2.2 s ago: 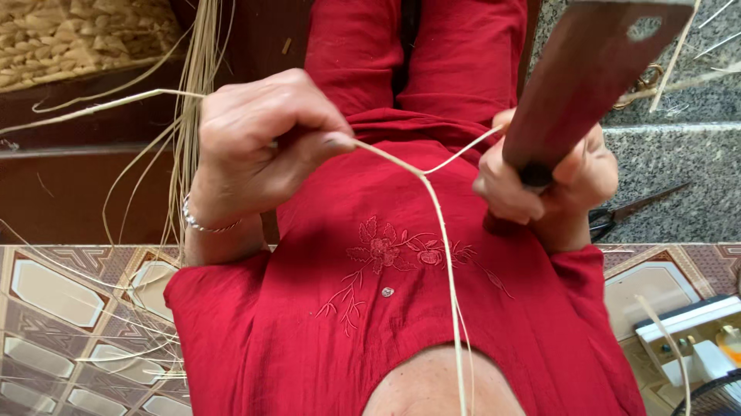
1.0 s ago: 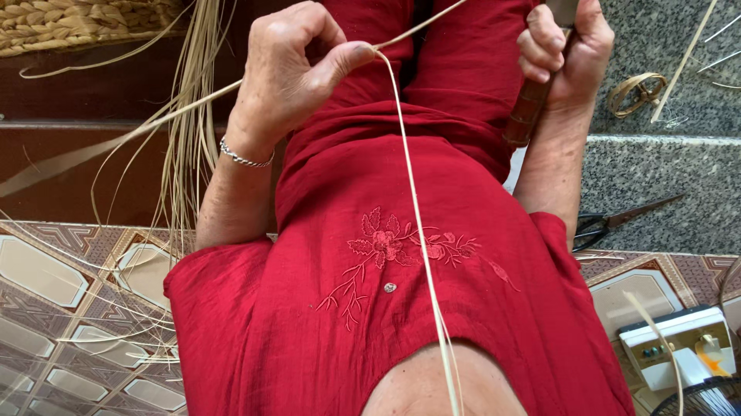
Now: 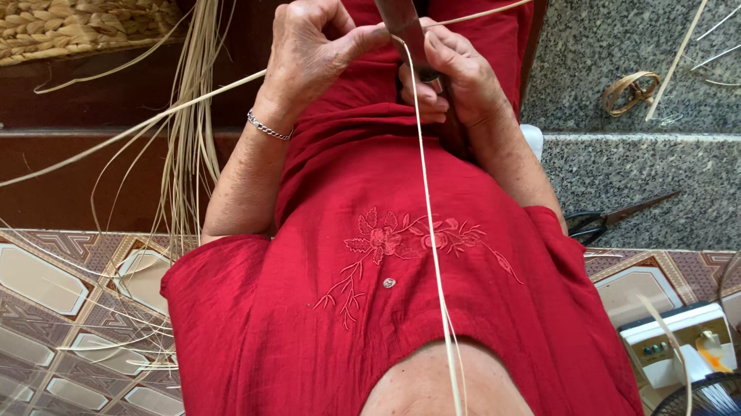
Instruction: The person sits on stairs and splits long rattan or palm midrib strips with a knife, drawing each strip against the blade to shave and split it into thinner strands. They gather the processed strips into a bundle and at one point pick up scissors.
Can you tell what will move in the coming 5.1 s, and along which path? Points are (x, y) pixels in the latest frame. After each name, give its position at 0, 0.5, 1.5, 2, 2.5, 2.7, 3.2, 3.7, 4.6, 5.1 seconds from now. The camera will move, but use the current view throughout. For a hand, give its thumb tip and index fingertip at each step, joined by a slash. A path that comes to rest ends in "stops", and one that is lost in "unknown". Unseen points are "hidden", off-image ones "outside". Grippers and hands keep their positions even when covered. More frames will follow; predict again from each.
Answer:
large knife with wooden handle: (411, 40) (446, 16) outside outside (418, 34) (404, 81) (354, 365) (546, 69) (541, 11) (573, 19)
long pale rattan strip: (391, 37) (358, 4) outside outside (396, 17) (391, 111) (374, 334) (327, 129) (366, 61) (333, 46)
left hand: (380, 30)/(344, 42) (354, 2)/(348, 8) outside outside (384, 16)/(368, 20) (375, 103)/(354, 102) (330, 303)/(320, 263) (322, 127)/(299, 116) (326, 58)/(311, 61) (325, 46)/(314, 49)
right hand: (433, 33)/(396, 36) outside outside outside (454, 34)/(403, 20) (451, 113)/(409, 115) (441, 324)/(365, 314) (575, 108)/(490, 78) outside outside/(537, 15)

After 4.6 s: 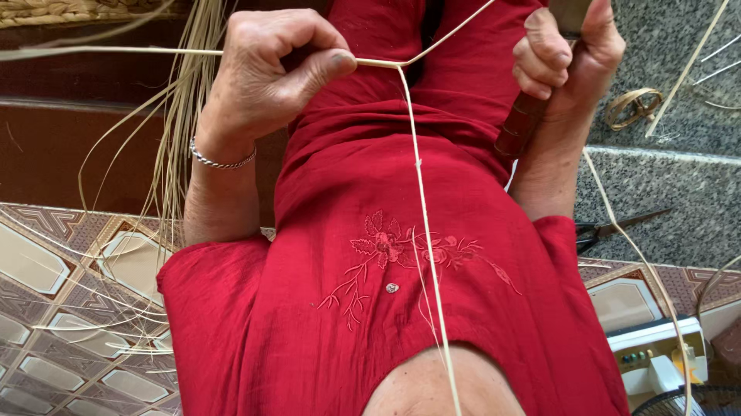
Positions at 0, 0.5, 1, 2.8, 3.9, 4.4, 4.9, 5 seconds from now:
large knife with wooden handle: (562, 29) (593, 41) (453, 49) outside (412, 96) (375, 358) (560, 150) (562, 98)
long pale rattan strip: (388, 64) (356, 45) (393, 33) outside (421, 139) (392, 352) (405, 187) (391, 159)
left hand: (353, 59)/(337, 60) (352, 46)/(339, 47) (370, 29)/(360, 27) unknown
right hand: outside (619, 9)/(558, 33) (484, 47)/(420, 43) outside (469, 132)/(429, 134) (454, 336)/(391, 323) (564, 176)/(514, 205) (579, 135)/(510, 138)

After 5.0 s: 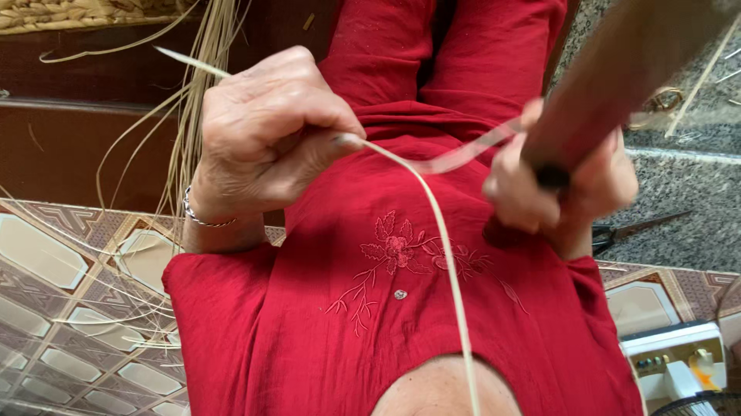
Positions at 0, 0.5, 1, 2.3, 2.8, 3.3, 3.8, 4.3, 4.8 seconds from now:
large knife with wooden handle: (596, 98) (548, 60) (527, 21) outside (384, 52) (397, 145) (519, 99) (534, 105) (536, 46)
long pale rattan strip: (405, 164) (420, 113) (362, 73) (285, 92) outside (462, 85) (427, 103) (417, 33) (450, 42)
left hand: (366, 146)/(344, 131) (348, 92)/(313, 86) (351, 75)/(314, 81) (236, 69)/(241, 90) (229, 23)/(233, 34) (37, 98)/(23, 79) (387, 70)/(391, 52) (413, 47)/(432, 35) (463, 16)/(472, 5)
right hand: (615, 139)/(537, 142) (599, 42)/(531, 20) outside/(533, 19) outside/(514, 1) (388, 47)/(359, 25) (409, 167)/(387, 129) (514, 124)/(499, 91) (554, 123)/(513, 80) (471, 65)/outside

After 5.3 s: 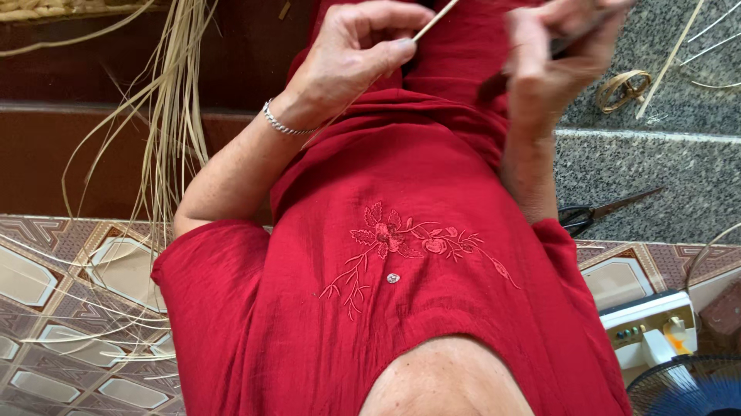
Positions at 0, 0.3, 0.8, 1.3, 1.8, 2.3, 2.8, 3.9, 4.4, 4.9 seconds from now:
large knife with wooden handle: (562, 46) (592, 82) (422, 61) (418, 64) (426, 57) (433, 49) (456, 36) (452, 42) (458, 38) (457, 31)
long pale rattan strip: (419, 35) (386, 51) (373, 76) (377, 79) (361, 93) (364, 101) (354, 102) (396, 77) (369, 89) (350, 90)
left hand: (407, 49)/(426, 27) (360, 66)/(374, 56) (350, 81)/(349, 76) (365, 94)/(370, 82) (331, 121)/(338, 109) (325, 139)/(331, 125) (298, 149)/(303, 136) (372, 99)/(377, 93) (329, 121)/(336, 118) (294, 130)/(300, 126)
right hand: (533, 14)/outside (631, 29)/(591, 1) (429, 72)/(418, 42) (418, 74)/(414, 53) (427, 60)/(430, 40) (437, 55)/(440, 40) (454, 39)/(455, 20) (447, 49)/(454, 29) (458, 42)/(459, 26) (453, 33)/(451, 44)

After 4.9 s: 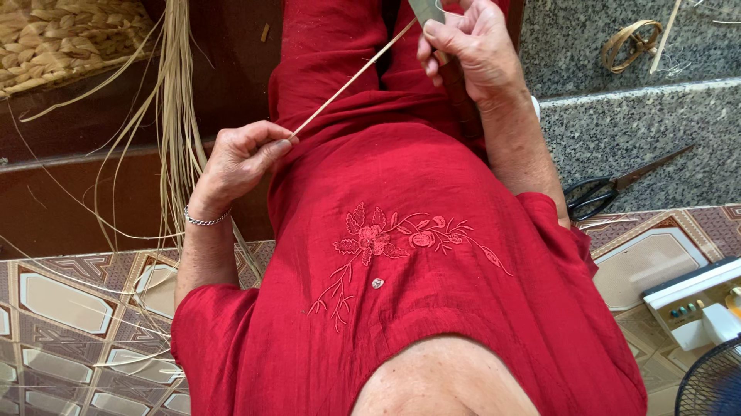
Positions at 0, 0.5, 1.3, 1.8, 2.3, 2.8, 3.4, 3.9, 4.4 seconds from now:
large knife with wooden handle: (433, 21) (447, 14) (412, 37) (388, 53) (393, 44) (382, 53) (416, 37) (381, 54) (415, 33)
long pale rattan strip: (336, 97) (332, 100) (389, 40) (380, 66) (376, 72) (368, 81) (363, 81) (360, 89) (357, 94)
left hand: (290, 144)/(295, 139) (276, 154)/(281, 149) (379, 57)/(385, 48) (374, 75)/(376, 72) (364, 92)/(362, 92) (357, 95)/(356, 95) (341, 108)/(340, 108) (344, 112)/(343, 111) (329, 128)/(328, 126)
right hand: (429, 24)/(430, 34) (447, 9)/(447, 27) (417, 49)/(422, 23) (395, 73)/(400, 45) (410, 54)/(417, 41) (392, 76)/(393, 53) (416, 51)/(419, 28) (391, 70)/(395, 49) (416, 47)/(425, 27)

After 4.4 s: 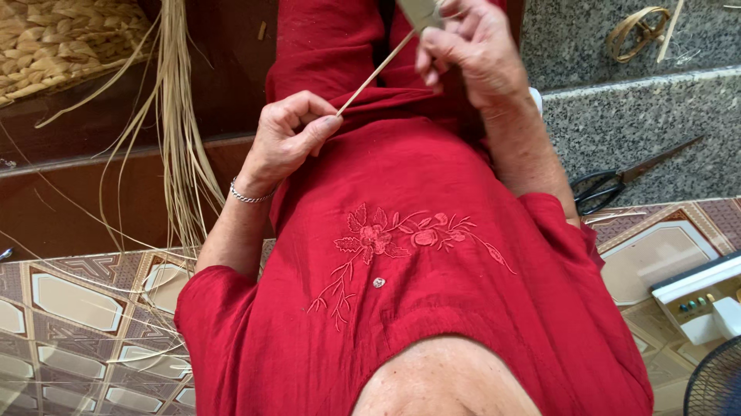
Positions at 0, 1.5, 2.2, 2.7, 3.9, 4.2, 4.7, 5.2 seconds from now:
large knife with wooden handle: (426, 21) hidden (420, 14) (427, 26) (378, 54) (412, 32) (398, 45) (462, 29)
long pale rattan strip: (365, 86) (321, 60) (373, 50) (385, 66) (358, 57) (374, 57) (377, 69) (382, 74)
left hand: (336, 121)/(335, 119) (289, 123)/(294, 123) (350, 84)/(352, 69) (360, 90)/(364, 81) (347, 74)/(349, 60) (355, 78)/(355, 56) (363, 86)/(365, 83) (349, 115)/(351, 108)

